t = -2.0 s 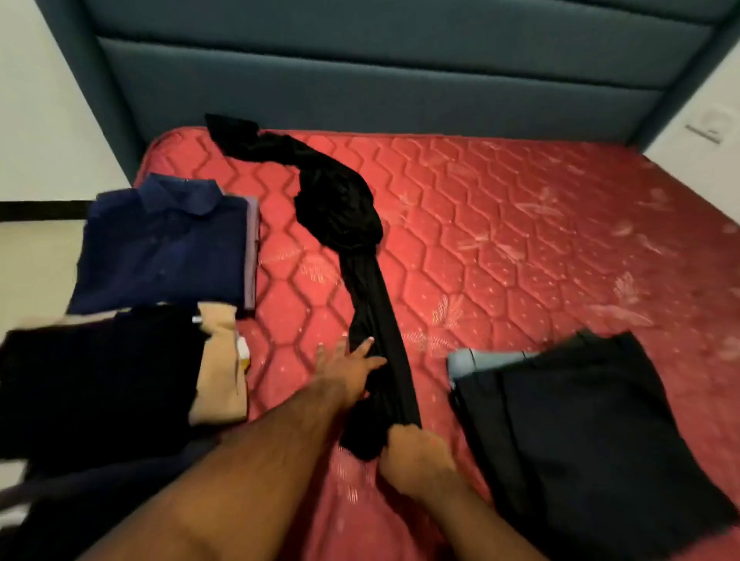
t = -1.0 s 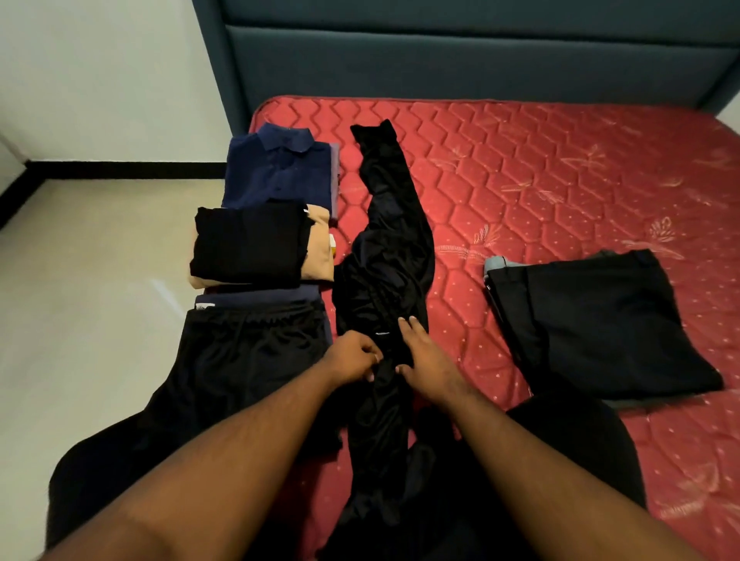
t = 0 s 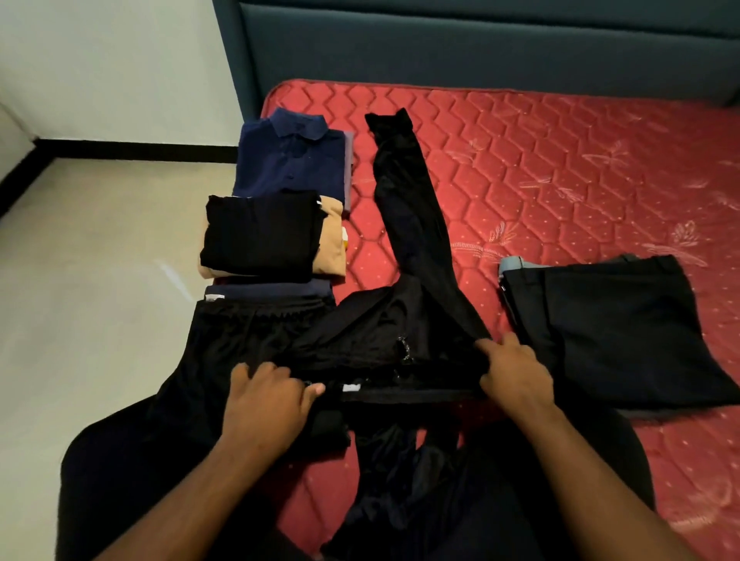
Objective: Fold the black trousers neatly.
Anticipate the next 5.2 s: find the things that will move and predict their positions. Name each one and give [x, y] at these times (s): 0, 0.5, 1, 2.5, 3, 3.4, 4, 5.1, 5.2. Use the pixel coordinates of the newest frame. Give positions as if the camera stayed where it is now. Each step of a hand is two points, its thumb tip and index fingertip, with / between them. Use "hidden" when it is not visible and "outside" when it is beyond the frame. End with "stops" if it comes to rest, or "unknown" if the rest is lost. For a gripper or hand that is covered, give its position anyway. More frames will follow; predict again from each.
black satin trousers: [399, 335] [398, 337] [399, 309] hidden hidden hidden hidden hidden hidden
left hand: [321, 382]/[293, 405] [325, 335]/[314, 297] [300, 340]/[294, 327] unknown
right hand: [491, 371]/[477, 342] [473, 396]/[456, 362] [499, 328]/[480, 309] unknown

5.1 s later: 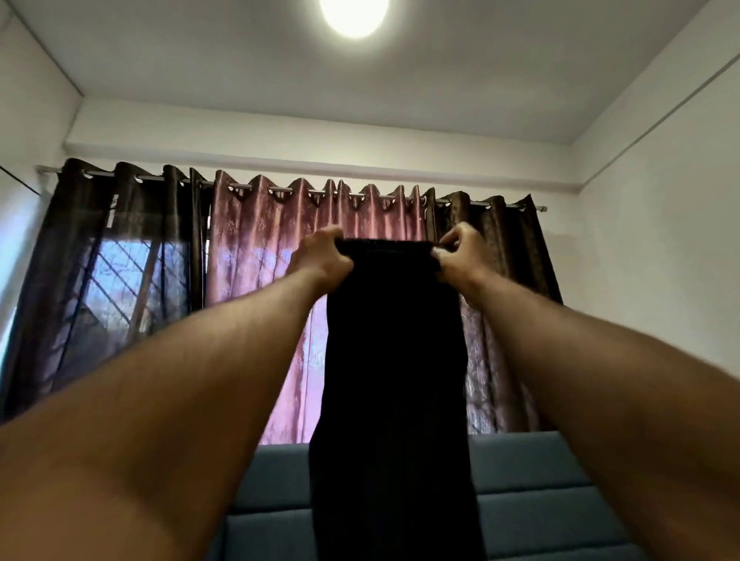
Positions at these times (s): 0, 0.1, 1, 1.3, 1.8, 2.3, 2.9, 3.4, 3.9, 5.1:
black satin trousers: [395, 411] [399, 389] outside outside hidden outside outside outside outside outside
left hand: [343, 264]/[348, 254] [345, 234]/[346, 216] unknown
right hand: [433, 252]/[442, 248] [433, 213]/[445, 210] outside unknown

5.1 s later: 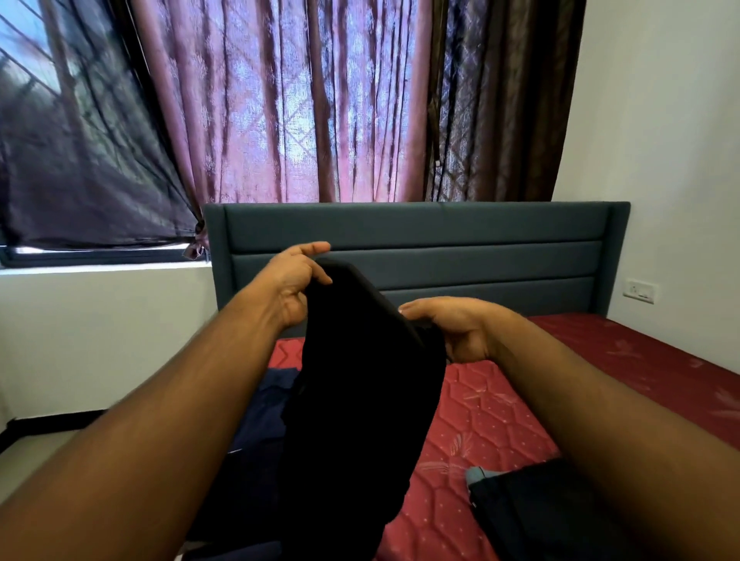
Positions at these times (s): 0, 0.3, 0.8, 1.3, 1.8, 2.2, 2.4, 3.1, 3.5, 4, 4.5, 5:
black satin trousers: [358, 411] [363, 416] [367, 424] [377, 410] [360, 396] [367, 380] [376, 373] [412, 423] [393, 459] [368, 389] [391, 269] [400, 489]
left hand: [324, 287]/[335, 244] [342, 279]/[336, 255] [352, 289]/[353, 244] [338, 273]/[335, 248] [311, 275]/[308, 254] [290, 252]/[292, 230] [297, 243]/[308, 230] [371, 327]/[352, 286] [369, 324]/[365, 314] [347, 273]/[343, 269] [349, 235]/[353, 217] outside/[368, 559]
right hand: [390, 325]/[389, 329] [416, 327]/[416, 343] [395, 390]/[378, 399] [405, 303]/[391, 308] [435, 302]/[416, 308] [423, 259]/[417, 248] [440, 246]/[435, 230] [451, 293]/[449, 276] [433, 329]/[451, 301] [424, 293]/[428, 288] [439, 252]/[438, 237] outside/[452, 553]

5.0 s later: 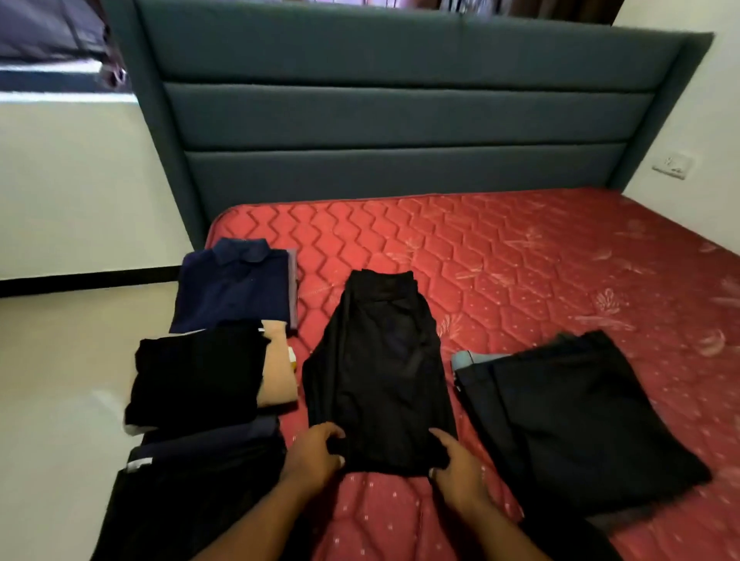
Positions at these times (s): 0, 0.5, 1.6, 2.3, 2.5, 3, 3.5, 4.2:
black satin trousers: [382, 372] [376, 377] [386, 453] [216, 529] [198, 546] outside stops
left hand: [337, 464]/[344, 439] [307, 482]/[317, 466] [355, 428]/[349, 426] [132, 520]/[122, 482] outside/[104, 497] [198, 520]/[185, 472] [209, 518]/[194, 472] [208, 525]/[199, 472]
right hand: [436, 479]/[431, 433] [443, 474]/[433, 459] [413, 450]/[410, 444] [256, 538]/[275, 485] [238, 538]/[240, 474] [211, 509]/[212, 461] [215, 508]/[217, 457] [219, 523]/[239, 484]

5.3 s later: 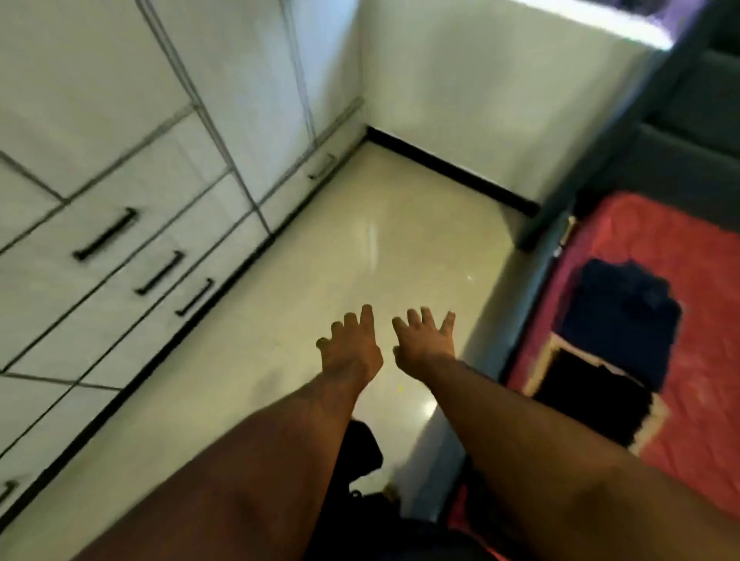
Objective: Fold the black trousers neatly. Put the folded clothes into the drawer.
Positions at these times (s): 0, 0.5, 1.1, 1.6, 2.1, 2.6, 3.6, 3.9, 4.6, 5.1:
white wood-grain drawer with black handle: [194, 297] [194, 297] [194, 297] [201, 299] [221, 314] [239, 329] stops
stack of folded shirts with navy collared shirt on top: [619, 320] [619, 320] [619, 320] [619, 320] [619, 320] [619, 320] [619, 320] [619, 320] [619, 327] [473, 257]
left hand: [374, 344]/[366, 304] [185, 301]/[170, 280] [202, 316]/[186, 301] [218, 328]/[204, 318] [249, 357]/[242, 347] [271, 372]/[271, 368] [361, 330]/[357, 311] [472, 309]/[475, 291] [615, 316]/[583, 311] [462, 257]/[456, 253]
right hand: [398, 344]/[397, 314] [196, 283]/[198, 274] [213, 302]/[195, 292] [233, 313]/[214, 309] [272, 344]/[251, 339] [294, 361]/[273, 356] [381, 325]/[368, 306] [498, 307]/[494, 286] [640, 333]/[644, 342] [494, 261]/[501, 258]

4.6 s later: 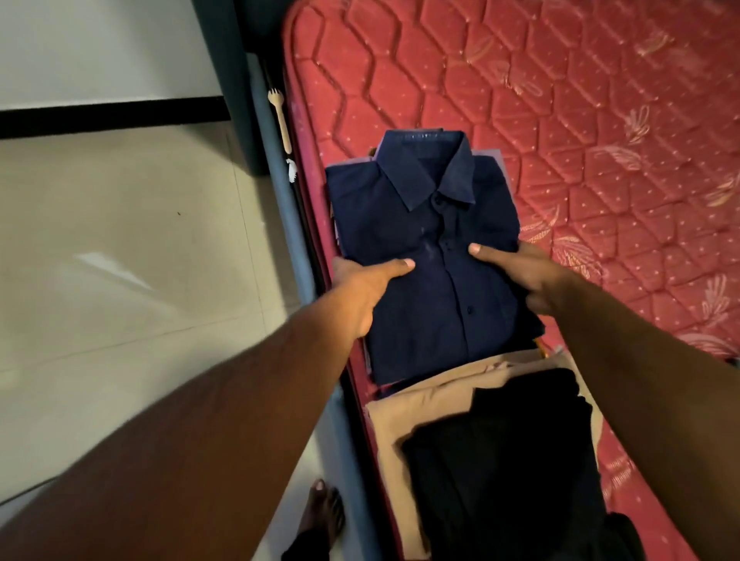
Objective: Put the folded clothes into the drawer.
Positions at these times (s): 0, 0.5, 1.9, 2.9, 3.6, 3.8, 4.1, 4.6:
stack of folded shirts with navy collared shirt on top: [434, 260] [54, 370] outside stops
stack of folded black and tan clothes: [497, 463] [497, 463] hidden [514, 493] outside outside outside outside
left hand: [419, 255]/[371, 264] [41, 395]/[40, 372] outside [457, 495]/[424, 425] outside outside outside outside
right hand: [466, 249]/[473, 243] [127, 338]/[152, 300] outside [558, 427]/[532, 384] outside outside outside outside

